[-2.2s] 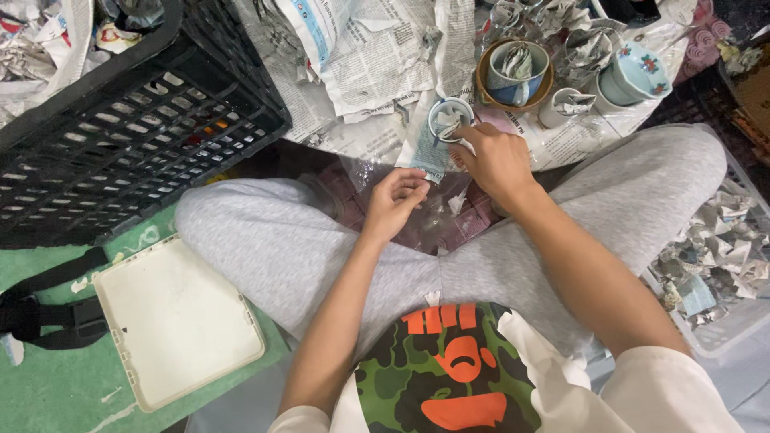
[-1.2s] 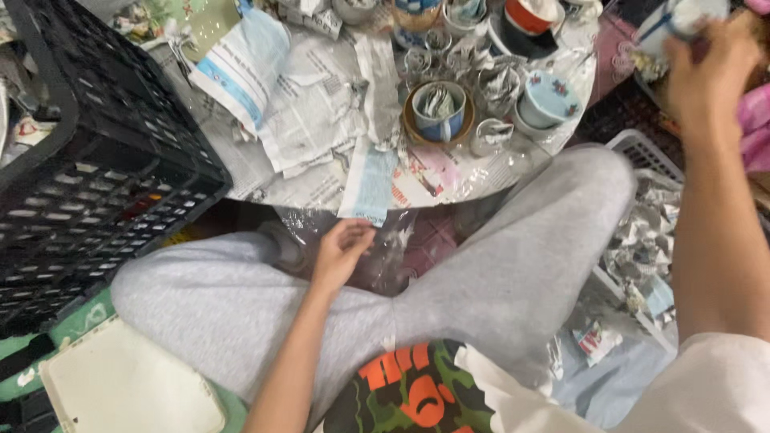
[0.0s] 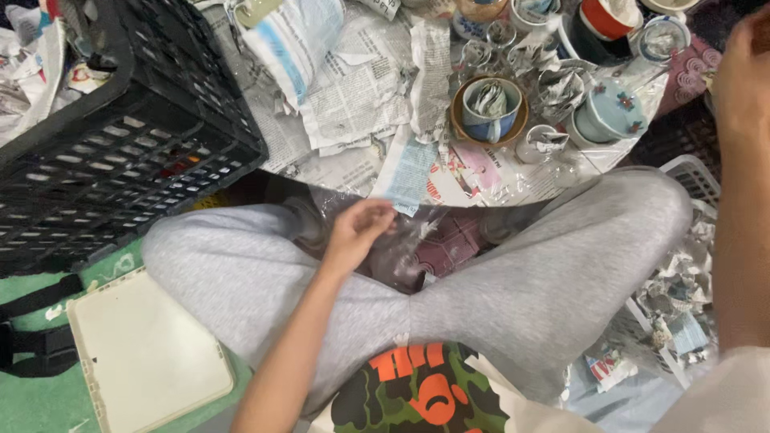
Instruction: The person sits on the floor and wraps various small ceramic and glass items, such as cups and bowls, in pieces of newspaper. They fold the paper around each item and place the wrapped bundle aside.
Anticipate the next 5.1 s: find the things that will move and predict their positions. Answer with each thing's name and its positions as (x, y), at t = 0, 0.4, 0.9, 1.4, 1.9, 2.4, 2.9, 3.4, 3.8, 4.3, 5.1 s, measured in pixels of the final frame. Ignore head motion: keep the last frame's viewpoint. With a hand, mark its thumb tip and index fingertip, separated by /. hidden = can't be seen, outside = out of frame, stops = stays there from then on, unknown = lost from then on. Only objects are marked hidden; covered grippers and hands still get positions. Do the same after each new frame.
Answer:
newspaper sheet with blue headline: (295, 42) (295, 42) (295, 42) (328, 74) (337, 73) (365, 114) (396, 163) (430, 198) (424, 230) (388, 211) (409, 209)
left hand: (389, 220)/(391, 207) (357, 161)/(360, 147) (318, 124)/(282, 63) (317, 117)/(281, 70) (316, 107)/(292, 72) (350, 153)/(345, 129) (385, 193)/(380, 147) (415, 264)/(413, 203) (385, 213)/(435, 242) (386, 222)/(397, 213) (411, 244)/(390, 198)
right hand: (739, 40)/(737, 31) (461, 64)/(462, 43) (331, 86)/(289, 46) (324, 67)/(298, 59) (333, 76)/(296, 58) (354, 134)/(324, 90) (386, 132)/(396, 69) (401, 225)/(408, 193) (422, 219)/(409, 208) (409, 212)/(413, 164) (432, 207)/(436, 181)

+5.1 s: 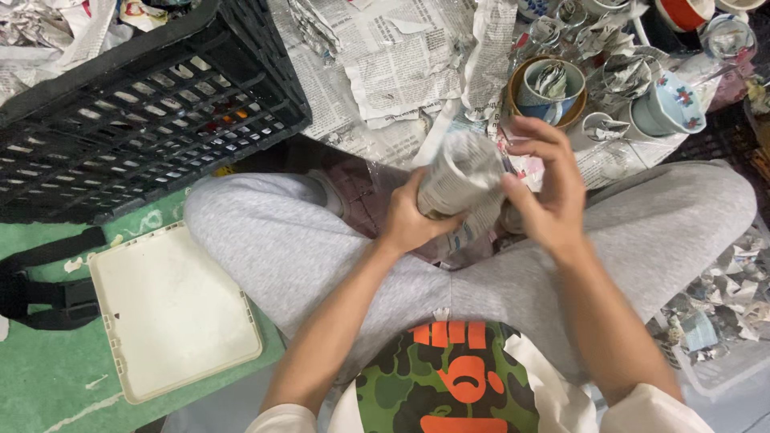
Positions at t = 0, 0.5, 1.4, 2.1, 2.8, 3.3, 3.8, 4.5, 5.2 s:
newspaper sheet with blue headline: (460, 183) (458, 211) (456, 177) (454, 184) (447, 201) (439, 185) (424, 185) (425, 183) (431, 185)
left hand: (465, 217)/(446, 170) (458, 221)/(445, 179) (447, 244)/(443, 178) (447, 222)/(427, 161) (428, 207)/(430, 166) (425, 191)/(405, 149) (417, 183)/(389, 151) (404, 178)/(386, 146) (404, 187)/(400, 148)
right hand: (504, 178)/(511, 151) (508, 229)/(489, 208) (460, 243)/(439, 219) (485, 234)/(488, 222) (460, 259)/(462, 222) (499, 256)/(497, 232) (505, 226)/(495, 199) (474, 242)/(485, 247) (481, 229)/(472, 205)

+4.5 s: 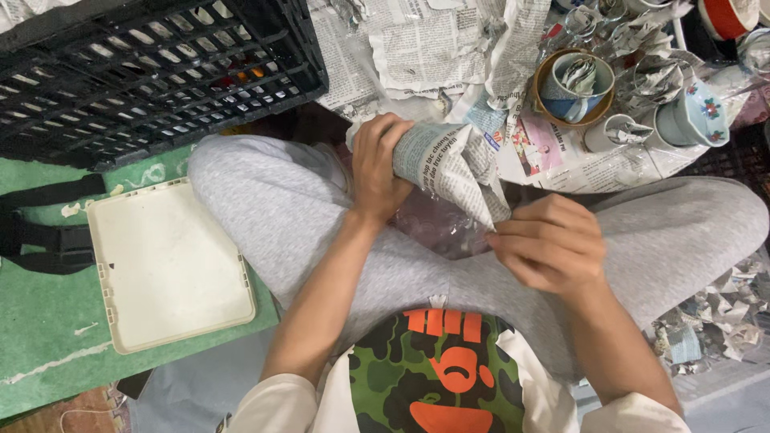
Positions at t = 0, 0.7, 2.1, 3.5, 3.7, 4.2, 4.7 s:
newspaper sheet with blue headline: (445, 166) (450, 169) (454, 168) (474, 179) (484, 176) (480, 179) (474, 170)
left hand: (420, 159)/(407, 122) (419, 169)/(422, 126) (412, 171)/(426, 128) (432, 168)/(428, 132) (426, 170)/(426, 131) (432, 180)/(443, 136) (452, 180)/(439, 134)
right hand: (491, 232)/(502, 238) (498, 220)/(492, 194) (516, 211)/(506, 170) (553, 163)/(529, 150) (559, 176)/(523, 131) (506, 206)/(499, 171) (521, 272)/(529, 192)

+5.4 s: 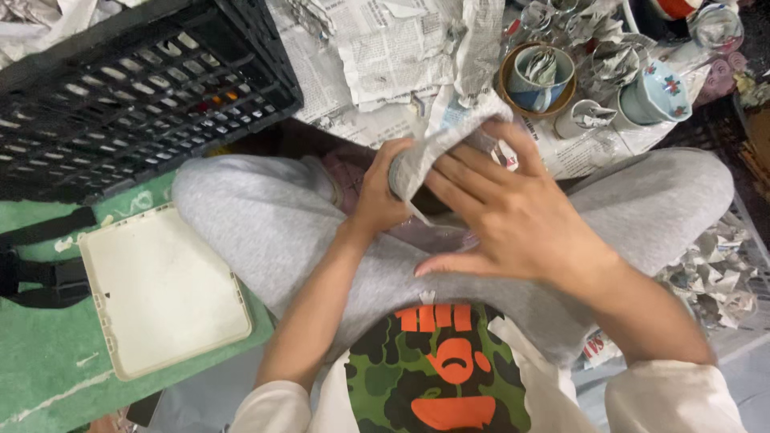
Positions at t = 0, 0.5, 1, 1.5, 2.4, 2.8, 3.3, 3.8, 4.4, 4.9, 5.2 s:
newspaper sheet with blue headline: (443, 150) (399, 116) (419, 123) (411, 123) (424, 141) (434, 146) (450, 139) (463, 135) (485, 128) (460, 146) (451, 154)
left hand: (429, 197)/(411, 145) (423, 205)/(417, 175) (427, 219)/(433, 167) (394, 161)/(431, 157) (391, 154)/(412, 154) (388, 149)/(406, 152) (385, 146)/(404, 149) (381, 145)/(398, 142) (379, 143)/(402, 140) (390, 158)/(401, 148) (398, 159)/(405, 149)
right hand: (420, 272)/(437, 172) (448, 202)/(469, 114) (432, 200)/(460, 137) (423, 221)/(439, 143) (474, 163)/(463, 154) (497, 154)/(489, 144) (524, 144)/(516, 137) (553, 133)/(549, 126) (585, 125)/(582, 119) (538, 138)/(597, 93) (515, 160)/(532, 120)

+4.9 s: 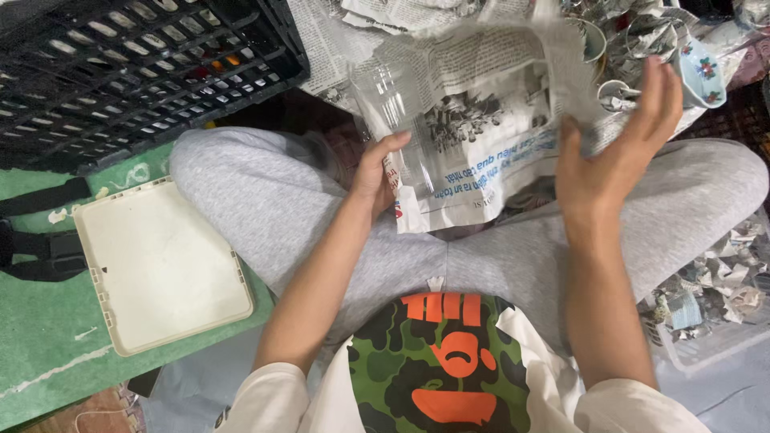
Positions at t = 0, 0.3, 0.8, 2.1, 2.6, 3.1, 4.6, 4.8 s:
newspaper sheet with blue headline: (481, 126) (471, 134) (476, 134) (467, 151) (463, 148) (465, 155) (417, 116) (405, 114)
clear ribbed drinking glass: (399, 126) (406, 132) (410, 131) (452, 149) (466, 150) (473, 158) (485, 161) (507, 139)
left hand: (404, 137)/(415, 127) (414, 138)/(420, 128) (424, 146)/(425, 127) (447, 186)/(437, 136) (455, 198)/(448, 142) (461, 207)/(455, 134) (399, 136)/(379, 96) (358, 113)/(353, 105)
right hand: (569, 120)/(645, 68) (541, 143)/(567, 98) (569, 145)/(605, 105) (443, 176)/(472, 147) (447, 176)/(472, 137) (451, 176)/(472, 138) (474, 186)/(505, 125) (482, 167)/(532, 110)

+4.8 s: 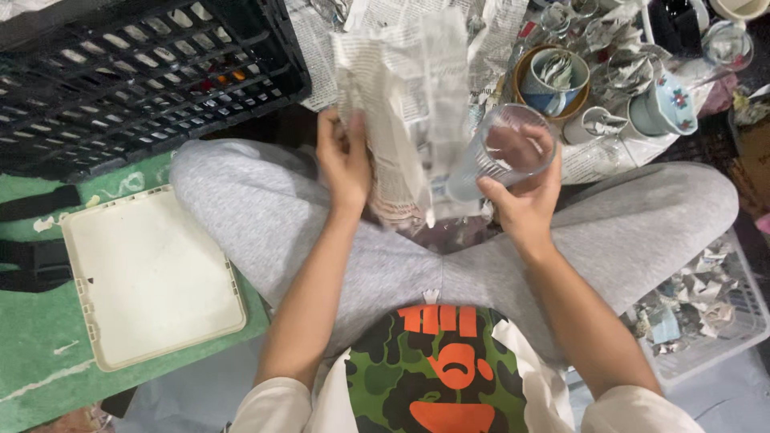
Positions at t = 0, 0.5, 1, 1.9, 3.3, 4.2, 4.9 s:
newspaper sheet with blue headline: (403, 126) (401, 140) (400, 121) (424, 196) (462, 270) (463, 203) (472, 200)
clear ribbed drinking glass: (503, 153) (498, 82) stops
left hand: (358, 124)/(353, 117) (374, 135)/(338, 95) (385, 132)/(388, 128) (411, 210)/(419, 166) (401, 230)/(423, 229) (428, 153)/(463, 174) (398, 139)/(456, 193)
right hand: (478, 179)/(525, 126) (466, 108)/(527, 60) (470, 106)/(538, 59) (449, 223)/(467, 154) (494, 232)/(505, 235) (482, 188)/(522, 122) (490, 194)/(485, 174)

